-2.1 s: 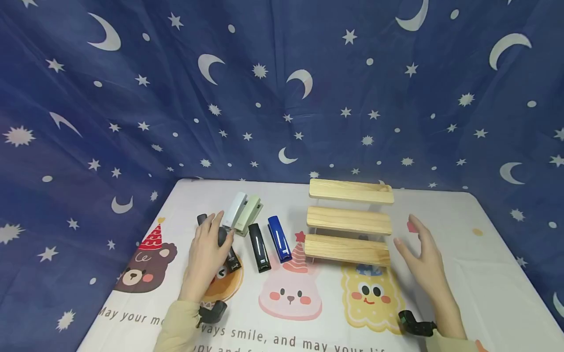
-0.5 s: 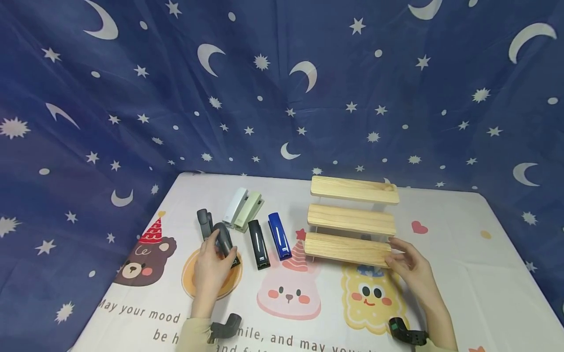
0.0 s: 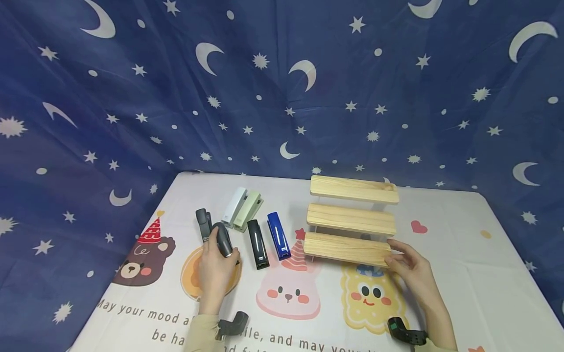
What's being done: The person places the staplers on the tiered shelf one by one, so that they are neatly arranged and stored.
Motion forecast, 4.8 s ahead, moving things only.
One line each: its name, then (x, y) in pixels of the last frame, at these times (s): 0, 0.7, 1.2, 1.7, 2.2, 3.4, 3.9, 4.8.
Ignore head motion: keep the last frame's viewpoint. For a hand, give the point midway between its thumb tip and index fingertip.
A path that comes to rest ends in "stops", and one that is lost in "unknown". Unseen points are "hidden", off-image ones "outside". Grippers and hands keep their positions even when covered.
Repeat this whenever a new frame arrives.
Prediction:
large dark gray stapler: (225, 242) (220, 243) (222, 245) (223, 240) (230, 232) (280, 206) (307, 192) (363, 171)
left hand: (224, 238) (218, 240) (219, 242) (220, 237) (227, 230) (278, 207) (306, 194) (362, 173)

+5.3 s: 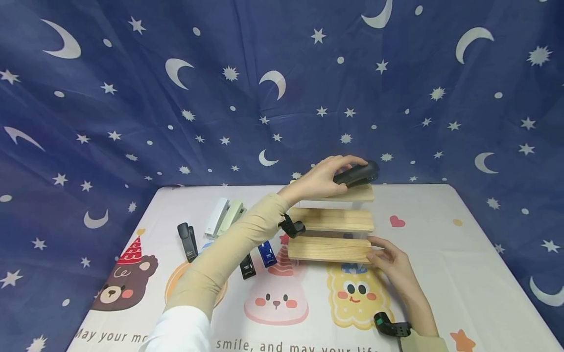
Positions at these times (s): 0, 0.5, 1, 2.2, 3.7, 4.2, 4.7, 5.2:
large dark gray stapler: (357, 175) (366, 178) (367, 181) (363, 183) stops
left hand: (355, 176) (364, 176) (364, 177) (359, 176) (292, 167) (250, 175) (216, 194) (191, 215)

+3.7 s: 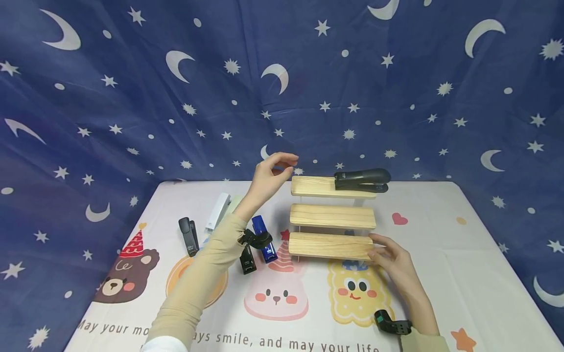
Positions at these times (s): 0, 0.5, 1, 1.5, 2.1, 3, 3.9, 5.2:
small black stapler: (189, 236) (189, 236) (189, 236) (189, 236) (189, 236) (183, 232) (183, 232) (185, 217)
left hand: (294, 163) (251, 171) (217, 190) (192, 211) (176, 226) (186, 235) (181, 235) (181, 219)

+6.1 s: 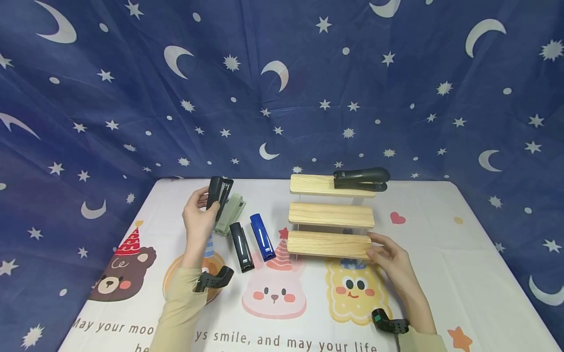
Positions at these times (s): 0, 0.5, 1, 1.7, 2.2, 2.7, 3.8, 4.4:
small black stapler: (219, 194) (247, 183) (267, 172) (293, 170) (305, 171) (311, 174) stops
left hand: (212, 196) (242, 182) (263, 172) (288, 167) (303, 166) (310, 169) (312, 171) (303, 168)

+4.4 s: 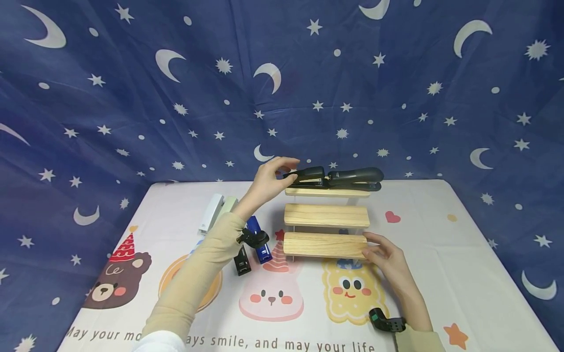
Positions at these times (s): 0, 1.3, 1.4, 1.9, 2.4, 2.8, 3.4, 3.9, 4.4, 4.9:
pale blue-white stapler: (211, 213) (211, 213) (211, 213) (211, 213) (211, 213) (211, 213) (212, 210) (212, 211) (210, 207) (210, 202)
left hand: (298, 169) (237, 177) (232, 178) (214, 189) (208, 199) (208, 205) (210, 208) (209, 207) (205, 204) (206, 199)

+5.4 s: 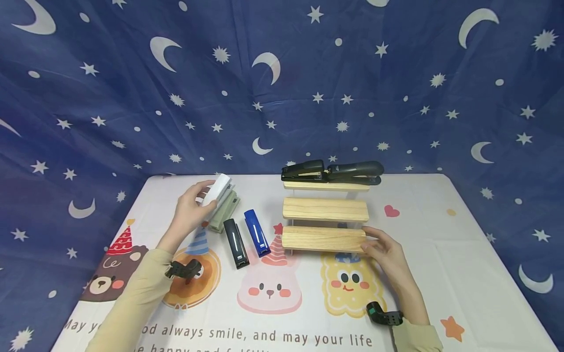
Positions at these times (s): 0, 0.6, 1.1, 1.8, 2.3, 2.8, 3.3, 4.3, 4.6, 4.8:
pale blue-white stapler: (217, 193) (232, 191) (253, 191) (292, 188) (318, 183) (339, 192) (357, 196) (362, 203) stops
left hand: (213, 191) (227, 191) (249, 191) (289, 188) (315, 184) (334, 192) (351, 195) (357, 198) stops

